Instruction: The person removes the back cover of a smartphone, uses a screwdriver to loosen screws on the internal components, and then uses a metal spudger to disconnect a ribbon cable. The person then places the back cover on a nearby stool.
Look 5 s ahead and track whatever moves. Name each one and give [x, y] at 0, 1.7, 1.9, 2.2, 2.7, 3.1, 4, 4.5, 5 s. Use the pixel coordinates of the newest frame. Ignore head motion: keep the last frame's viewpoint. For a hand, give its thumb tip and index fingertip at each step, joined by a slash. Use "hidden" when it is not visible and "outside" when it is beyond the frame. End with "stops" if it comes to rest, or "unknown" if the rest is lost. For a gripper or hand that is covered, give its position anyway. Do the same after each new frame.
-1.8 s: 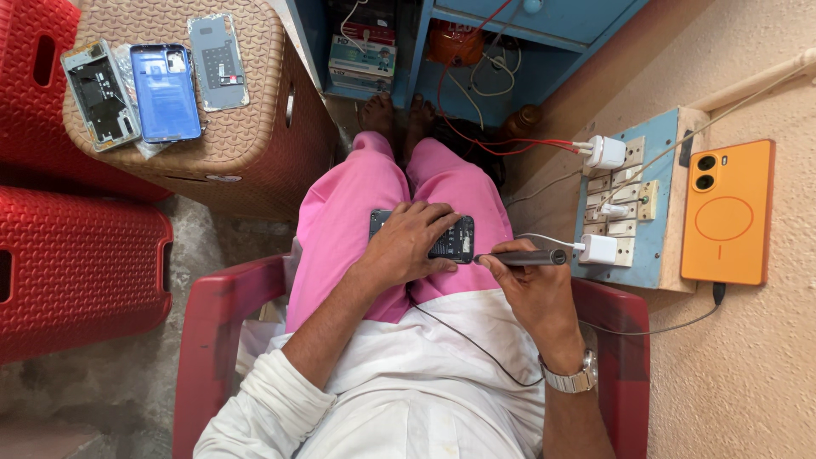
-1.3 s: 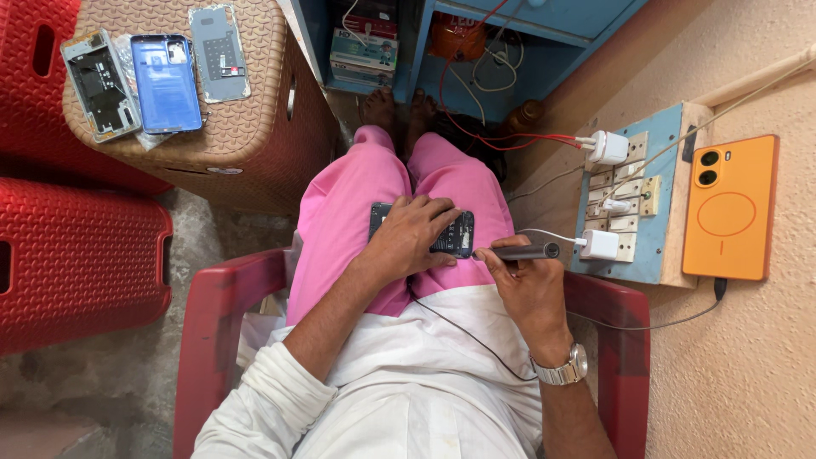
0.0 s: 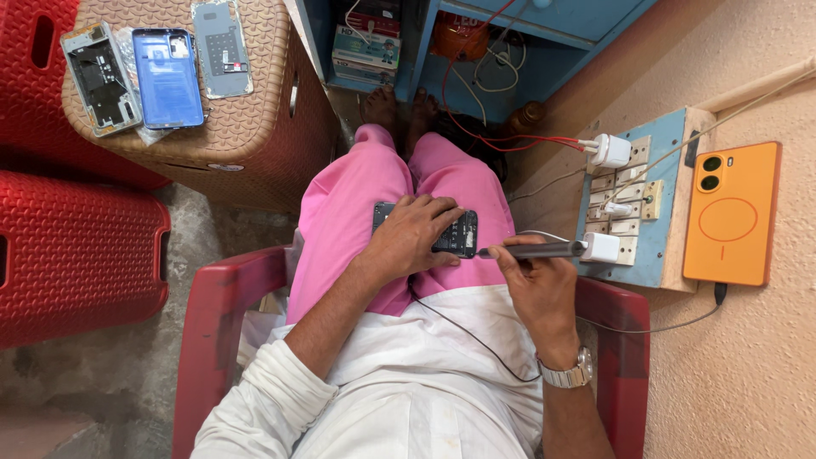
grey pen-shaped screwdriver: [533, 251] [541, 260] [560, 253] [572, 252] [561, 252] [552, 246] [536, 235] stops
right hand: [491, 248]/[506, 244] [519, 240]/[529, 239] [526, 244]/[533, 238] [533, 237]/[539, 228] [533, 238]/[533, 235] [518, 234]/[524, 229] [498, 227]/[507, 225] stops

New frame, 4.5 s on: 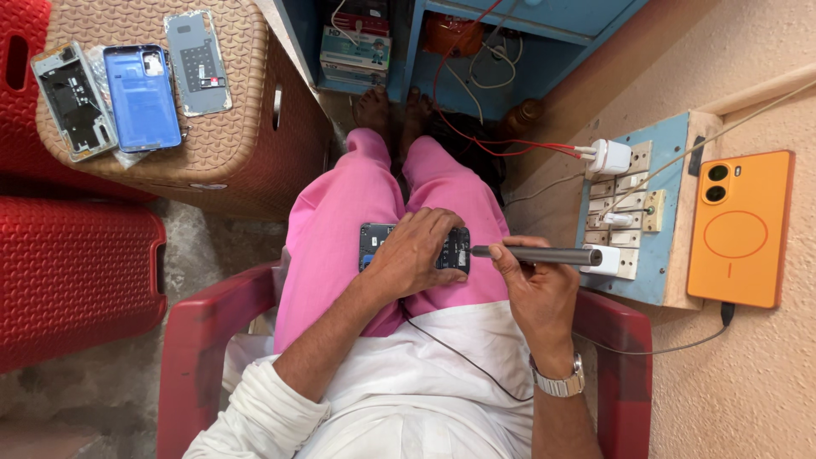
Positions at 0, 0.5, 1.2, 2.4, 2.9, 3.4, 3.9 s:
grey pen-shaped screwdriver: [535, 255] [536, 254] [530, 254] [533, 256] [569, 243] [531, 266] [568, 264]
left hand: [460, 282]/[461, 226] [461, 282]/[461, 227] [461, 282]/[461, 228] [461, 261]/[461, 251] [466, 151]/[464, 142] outside unknown
right hand: [495, 247]/[502, 242] [494, 247]/[501, 243] [490, 248]/[499, 243] [493, 250]/[503, 242] [532, 234]/[536, 225] [515, 242]/[523, 242] [541, 256]/[534, 258]

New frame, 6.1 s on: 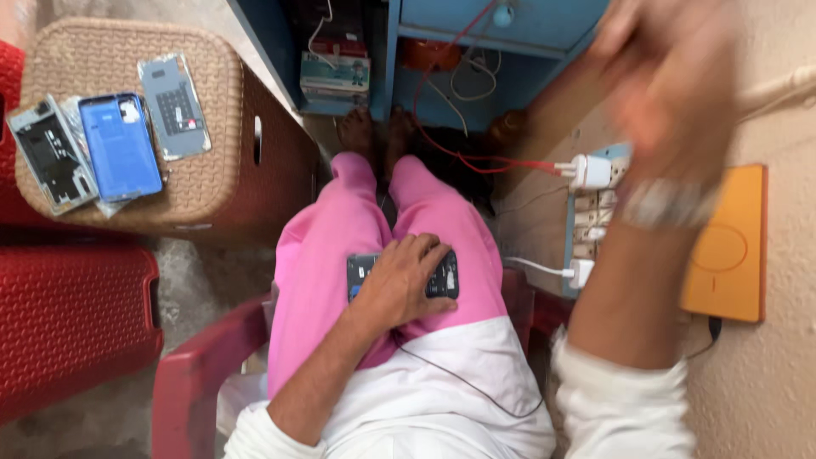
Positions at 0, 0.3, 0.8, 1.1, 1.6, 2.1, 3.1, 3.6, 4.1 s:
thin metal spudger: hidden [519, 268] [519, 287] [515, 280] [519, 284] [520, 283] [518, 281] [523, 286] [517, 281]
right hand: outside [472, 270]/[474, 265] [473, 277]/[470, 273] stops

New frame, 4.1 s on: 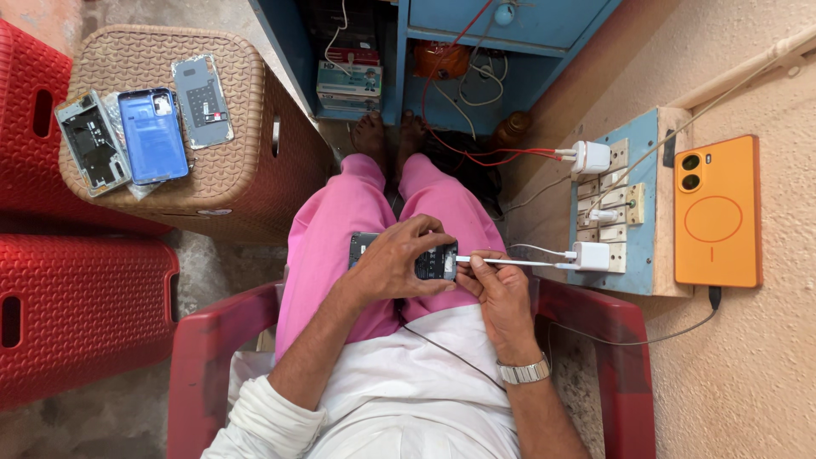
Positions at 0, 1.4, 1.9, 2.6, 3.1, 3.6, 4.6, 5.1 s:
opened black smartphone: [403, 258] [405, 260] [405, 260] [405, 264] [413, 285] [422, 292] [452, 344] [450, 383]
thin metal spudger: [518, 263] [539, 268] [491, 245] [509, 250] [509, 251] [496, 251] [513, 255] [506, 282]
small black phone speaker cover: [449, 260] [415, 253] [456, 276] [469, 281] stops
left hand: [447, 288]/[451, 238] [404, 269]/[403, 261] [437, 297]/[440, 286] [425, 263]/[416, 240] [416, 265]/[413, 264] [422, 272]/[426, 262] [444, 281]/[453, 288] [435, 307]/[451, 314]
right hand: [479, 259]/[472, 256] [500, 264]/[493, 259] [480, 265]/[464, 271] [488, 264]/[491, 280] [490, 269]/[489, 280] [473, 272]/[472, 271] [491, 285]/[484, 290] [483, 313]/[473, 313]

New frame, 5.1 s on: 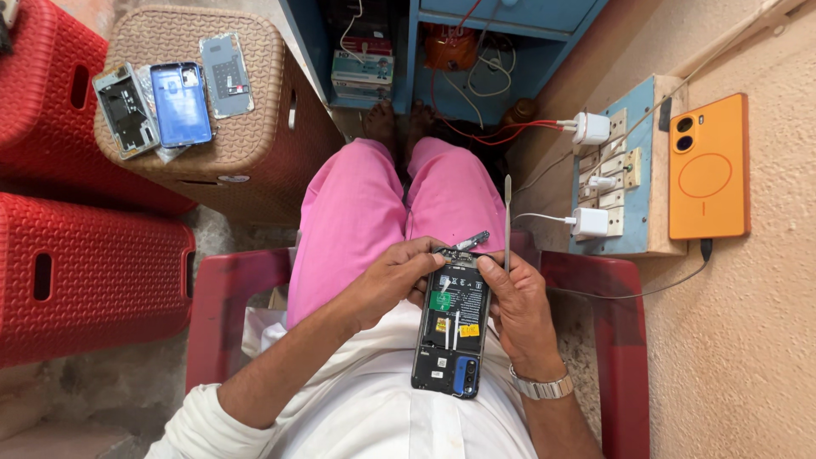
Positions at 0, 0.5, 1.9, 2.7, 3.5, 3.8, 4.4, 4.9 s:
thin metal spudger: [507, 232] [498, 229] [499, 229] [493, 233] [492, 228] [491, 227] stops
left hand: [441, 255]/[455, 264] [435, 257]/[448, 262] [436, 261]/[449, 263] [436, 264]/[445, 266] [411, 255]/[444, 258] stops
right hand: [485, 261]/[476, 262] [478, 260]/[469, 261] [472, 263]/[466, 260] [463, 266]/[460, 262] [470, 260]/[463, 259] [470, 260]/[462, 257] [471, 260]/[464, 260] [467, 260]/[457, 258]

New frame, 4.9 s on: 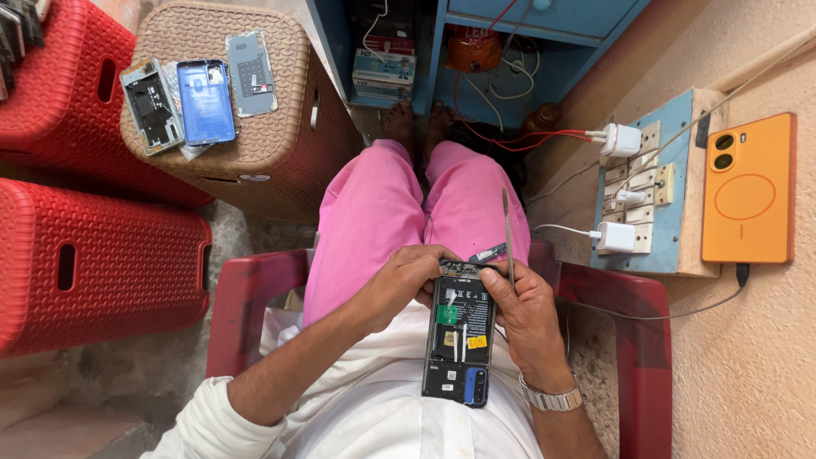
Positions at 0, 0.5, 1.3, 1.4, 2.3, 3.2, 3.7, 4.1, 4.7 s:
opened black smartphone: [460, 333] [459, 333] [459, 331] [459, 331] [465, 329] [460, 316] [447, 320] stops
thin metal spudger: [509, 242] [507, 244] [507, 240] [507, 240] [523, 238] [523, 245] [496, 247] stops
left hand: [437, 265]/[463, 273] [438, 266]/[462, 275] [436, 265]/[462, 271] [437, 264]/[463, 272] [453, 274]/[452, 263] [453, 273]/[460, 261] [434, 271]/[441, 267] stops

